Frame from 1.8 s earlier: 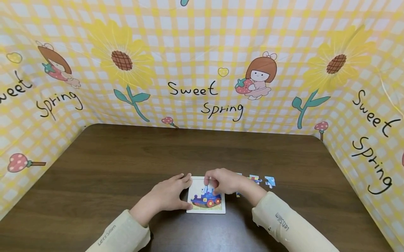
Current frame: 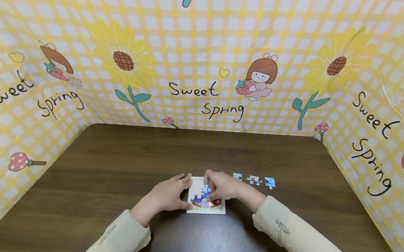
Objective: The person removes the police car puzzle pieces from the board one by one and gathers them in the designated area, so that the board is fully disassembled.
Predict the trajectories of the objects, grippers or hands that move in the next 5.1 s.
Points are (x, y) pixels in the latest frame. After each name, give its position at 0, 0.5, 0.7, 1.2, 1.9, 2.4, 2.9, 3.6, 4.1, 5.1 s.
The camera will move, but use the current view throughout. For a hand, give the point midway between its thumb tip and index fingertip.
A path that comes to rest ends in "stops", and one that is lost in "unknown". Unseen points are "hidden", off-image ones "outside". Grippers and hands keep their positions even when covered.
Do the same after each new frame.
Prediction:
blue puzzle piece with cartoon eye and yellow tab: (206, 194) (206, 194) (205, 193) (205, 191) (210, 187) (230, 188) (251, 189) (257, 194) stops
right hand: (200, 191) (199, 192) (199, 192) (198, 189) (204, 183) (222, 182) (242, 184) (249, 189) (249, 186) (216, 184)

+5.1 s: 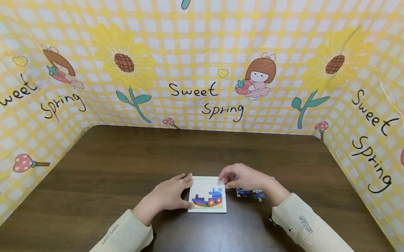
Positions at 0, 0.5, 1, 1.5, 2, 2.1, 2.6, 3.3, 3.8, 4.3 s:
light and dark blue car rear puzzle piece: (217, 193) (215, 193) (216, 192) (215, 193) (215, 192) (215, 192) (215, 191) (229, 182) (238, 179) (252, 180)
right hand: (216, 183) (206, 194) (206, 197) (206, 196) (208, 192) (208, 191) (206, 188) (220, 178) (230, 176) (244, 176)

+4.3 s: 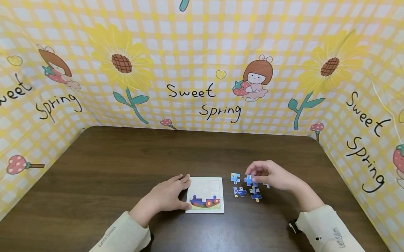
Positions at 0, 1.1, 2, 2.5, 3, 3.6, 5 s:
light and dark blue car rear puzzle piece: (249, 180) (269, 194) stops
right hand: (242, 177) (258, 189) (237, 182) (208, 183) (192, 193) (192, 198) (189, 196)

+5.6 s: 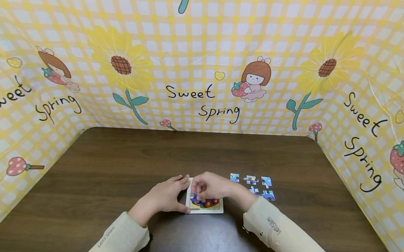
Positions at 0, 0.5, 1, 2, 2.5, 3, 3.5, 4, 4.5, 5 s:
dark blue and yellow corner puzzle piece: (195, 202) (208, 200) (226, 199) (245, 208) stops
right hand: (189, 196) (201, 193) (219, 193) (238, 196) (215, 191) (202, 197) (204, 202) (203, 201) (201, 200) (199, 201)

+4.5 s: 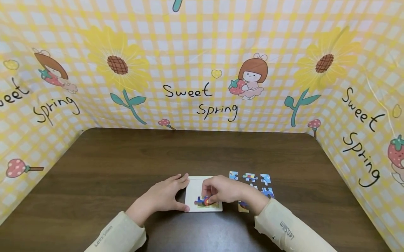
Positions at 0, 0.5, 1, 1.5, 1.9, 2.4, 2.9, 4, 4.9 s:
blue edge puzzle piece with red wheel: (203, 202) (203, 201) (206, 198) (215, 196) (226, 195) (241, 196) (255, 200) (261, 205) (261, 209)
right hand: (200, 199) (198, 199) (201, 195) (210, 192) (220, 191) (234, 192) (248, 195) (255, 201) (241, 193)

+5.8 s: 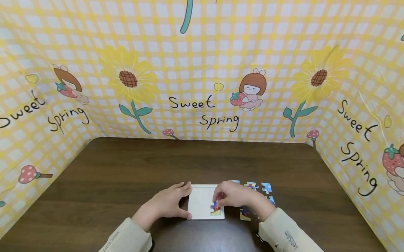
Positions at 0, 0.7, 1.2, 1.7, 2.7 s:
corner puzzle piece with red wheel: (215, 209) (216, 208) (216, 208) (223, 206) (265, 204)
right hand: (209, 203) (208, 203) (208, 203) (215, 200) (254, 196)

